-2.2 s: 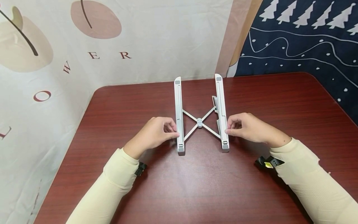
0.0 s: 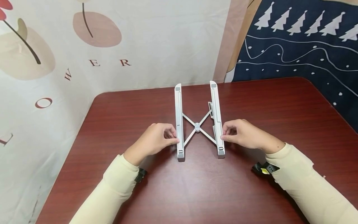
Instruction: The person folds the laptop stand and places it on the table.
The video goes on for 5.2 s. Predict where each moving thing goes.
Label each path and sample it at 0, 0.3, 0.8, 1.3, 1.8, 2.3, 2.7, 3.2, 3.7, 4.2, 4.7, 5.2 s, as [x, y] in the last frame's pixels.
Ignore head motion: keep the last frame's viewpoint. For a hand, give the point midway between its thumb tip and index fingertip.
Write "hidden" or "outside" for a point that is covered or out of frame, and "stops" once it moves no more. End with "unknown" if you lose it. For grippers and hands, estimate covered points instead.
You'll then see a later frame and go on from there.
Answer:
left hand: [172, 141] [172, 141] [173, 141] [173, 141] [174, 141] [176, 142] [177, 143] [178, 143] [179, 144] [181, 144] [182, 145] unknown
right hand: [219, 139] [219, 139] [218, 139] [217, 139] [216, 140] [216, 140] [215, 141] [214, 142] [212, 143] [211, 144] [208, 145] [207, 145]

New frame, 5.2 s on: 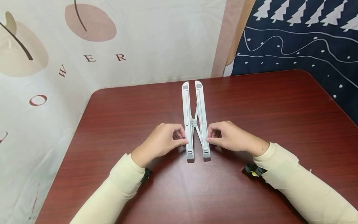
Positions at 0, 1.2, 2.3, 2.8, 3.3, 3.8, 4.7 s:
right hand: [205, 141] [201, 143] [200, 145] [199, 147] [199, 147] [197, 147] [192, 109]

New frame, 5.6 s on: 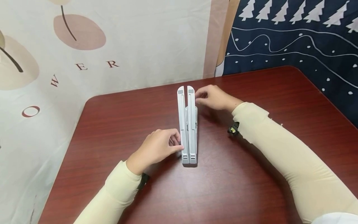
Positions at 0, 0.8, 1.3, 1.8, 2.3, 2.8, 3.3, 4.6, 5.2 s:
left hand: [176, 147] [177, 146] [177, 146] [180, 147] [176, 146] [172, 144] [171, 139] [170, 135] [167, 130]
right hand: [190, 100] [182, 90] [181, 90] [183, 90] [187, 89] [189, 89] [193, 89] [201, 94] [208, 101]

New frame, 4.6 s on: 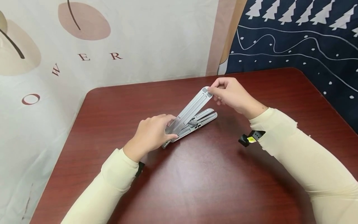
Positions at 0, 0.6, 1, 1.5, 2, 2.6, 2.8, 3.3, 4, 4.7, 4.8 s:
silver folding laptop stand: [188, 119] [187, 118] [186, 117] [187, 116] [188, 117] [189, 119] [189, 121] [191, 125] [195, 129] [193, 134] [193, 134]
left hand: [172, 130] [169, 126] [167, 124] [167, 121] [167, 117] [168, 113] [169, 112] [173, 109] [180, 109] [183, 113] [183, 112]
right hand: [204, 91] [211, 99] [208, 114] [207, 120] [209, 128] [207, 137] [206, 139] [204, 146] [203, 154] [196, 157] [196, 153]

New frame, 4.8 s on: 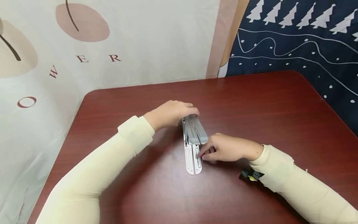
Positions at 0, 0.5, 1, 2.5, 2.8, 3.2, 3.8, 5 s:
left hand: [183, 115] [171, 114] [176, 121] [178, 124] [178, 123] [177, 122] [178, 121] [177, 125]
right hand: [197, 158] [200, 121] [195, 121] [190, 122] [190, 121] [189, 121] [190, 120] [191, 123]

